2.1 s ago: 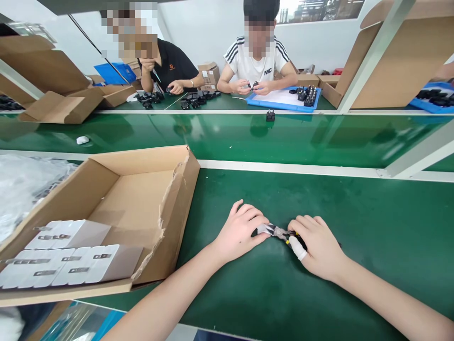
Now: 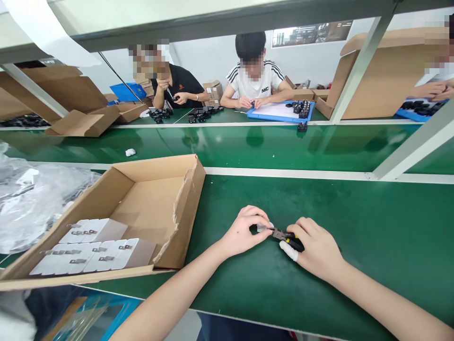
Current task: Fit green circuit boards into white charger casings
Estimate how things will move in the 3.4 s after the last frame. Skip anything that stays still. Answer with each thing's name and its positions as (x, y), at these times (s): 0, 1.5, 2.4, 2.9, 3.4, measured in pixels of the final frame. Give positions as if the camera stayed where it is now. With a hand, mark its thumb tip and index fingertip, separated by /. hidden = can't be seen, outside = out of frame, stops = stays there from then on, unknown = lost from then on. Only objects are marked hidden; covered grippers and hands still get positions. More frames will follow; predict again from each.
black and yellow pliers: (287, 238) (300, 218) (378, 203) stops
small flat white oblong piece: (262, 228) (266, 226) (266, 226) (259, 208) (272, 208)
left hand: (271, 231)/(272, 231) (247, 208)/(248, 212) (252, 215)/(260, 213) (245, 246)/(244, 234) (250, 264)/(246, 242)
right hand: (287, 238)/(289, 235) (306, 220)/(311, 230) (316, 209)/(320, 196) (257, 212)/(255, 209) (273, 207)/(270, 201)

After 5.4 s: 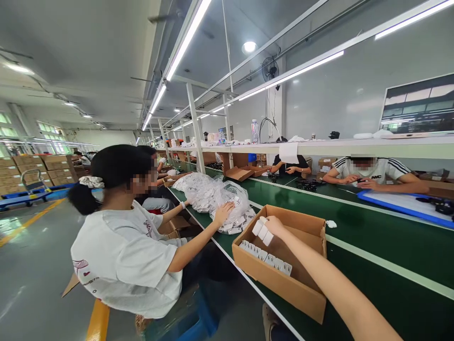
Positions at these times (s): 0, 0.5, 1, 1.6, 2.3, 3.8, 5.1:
green circuit board with white pad: (331, 224) hidden hidden (367, 235) (447, 330) outside outside
white charger casing: hidden (356, 245) (374, 268) (368, 265) (375, 269) outside outside
white charger casing: hidden (347, 238) (365, 259) (359, 257) stops
white charger casing: hidden (338, 230) (356, 252) (351, 251) (345, 250) stops

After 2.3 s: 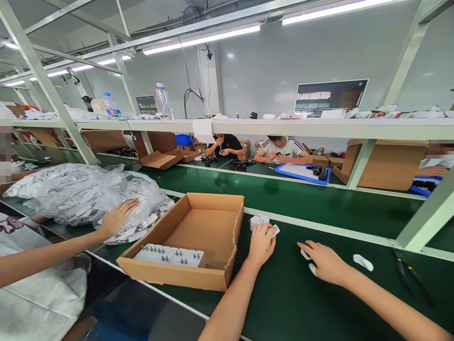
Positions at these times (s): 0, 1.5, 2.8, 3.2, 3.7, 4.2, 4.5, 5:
green circuit board with white pad: (306, 254) (326, 269) (327, 273) (325, 274) stops
white charger casing: (272, 230) (304, 262) (315, 269) (314, 270) (311, 269) stops
left hand: (272, 237)/(277, 229) (302, 273)/(311, 248) (316, 283)/(324, 250) (316, 285)/(324, 250) (315, 287)/(318, 247) (314, 285)/(321, 249) stops
right hand: (314, 260)/(297, 244) (329, 279)/(330, 259) stops

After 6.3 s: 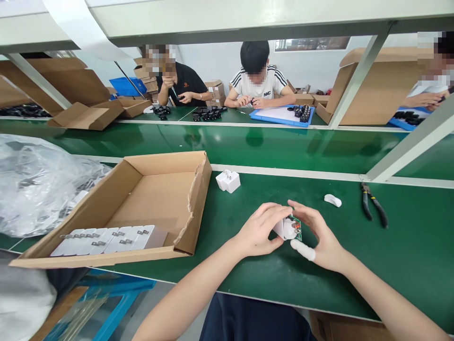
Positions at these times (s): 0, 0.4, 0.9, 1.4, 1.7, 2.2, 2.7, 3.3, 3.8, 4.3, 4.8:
green circuit board with white pad: (292, 228) (291, 229) (285, 234) (283, 240) (280, 240) (274, 237) (274, 238) (270, 215) hidden hidden hidden
white charger casing: (283, 228) (287, 234) (286, 240) (284, 243) (281, 234) (274, 225) (268, 229) (261, 222) (288, 183) (301, 172) (301, 172)
left hand: (282, 234)/(294, 211) (285, 245)/(299, 219) (287, 229)/(290, 236) (281, 225)/(289, 237) (275, 223)/(289, 238) (265, 212)/(282, 223) (266, 213)/(282, 221) (259, 196)/(267, 205) (260, 194)/(270, 191) (253, 192)/(263, 191) (232, 193)/(217, 178)
right hand: (293, 242)/(294, 211) (287, 240)/(279, 217) (279, 247)/(279, 225) (277, 251)/(280, 227) (277, 254)/(279, 222) (308, 208)/(310, 195) (328, 200)/(330, 194) (290, 225)/(287, 203) (293, 179)/(290, 183) (275, 175)/(273, 172) (264, 184)/(262, 178)

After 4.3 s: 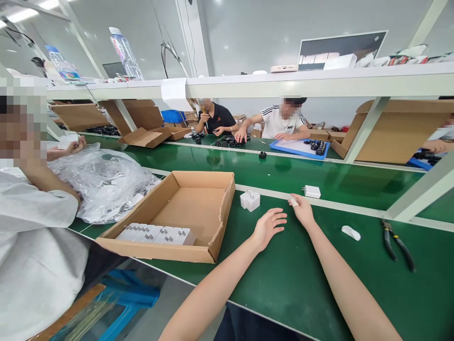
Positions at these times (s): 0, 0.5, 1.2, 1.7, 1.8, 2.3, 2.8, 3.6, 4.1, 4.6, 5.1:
white charger casing: (253, 202) (254, 202) (267, 205) (274, 209) (276, 210) (277, 215) (276, 215) (276, 213) (275, 214) (274, 216) (272, 217)
white charger casing: (246, 199) (246, 201) (259, 204) (262, 208) (262, 210) (262, 215) (261, 216) (260, 215) (261, 218) stops
left hand: (274, 210)/(282, 211) (254, 210)/(242, 196) (263, 215)/(255, 206) (266, 219)/(260, 206) (265, 221)/(262, 207) (272, 221)/(266, 211) (273, 222)/(268, 212) (274, 219)/(266, 210) (274, 224)/(268, 212) (269, 215)/(265, 208) (256, 209)/(261, 206)
right hand: (292, 199)/(290, 196) (282, 207)/(280, 201) (267, 214)/(270, 203) (269, 213)/(272, 201) (272, 213)/(273, 202) (274, 217)/(270, 205) stops

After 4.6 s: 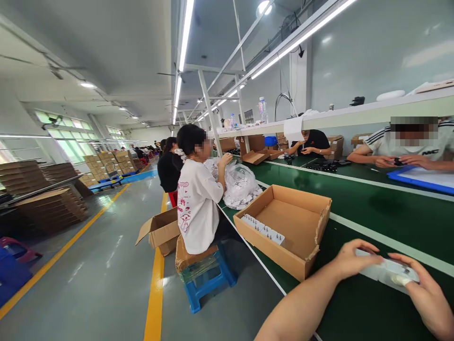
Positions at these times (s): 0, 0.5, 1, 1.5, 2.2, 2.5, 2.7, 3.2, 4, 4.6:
white charger casing: (369, 263) (364, 261) (364, 259) (366, 257) (361, 250) (363, 253) (361, 252) (365, 255) (365, 252) (363, 250)
left hand: (386, 264)/(378, 253) (362, 246)/(371, 247) (364, 254)/(374, 251) (366, 252)/(376, 251) (367, 244)/(368, 244) (363, 242)/(360, 243) (359, 239)/(354, 241) (361, 242)/(356, 244) (379, 258)/(366, 243) (378, 254)/(365, 242)

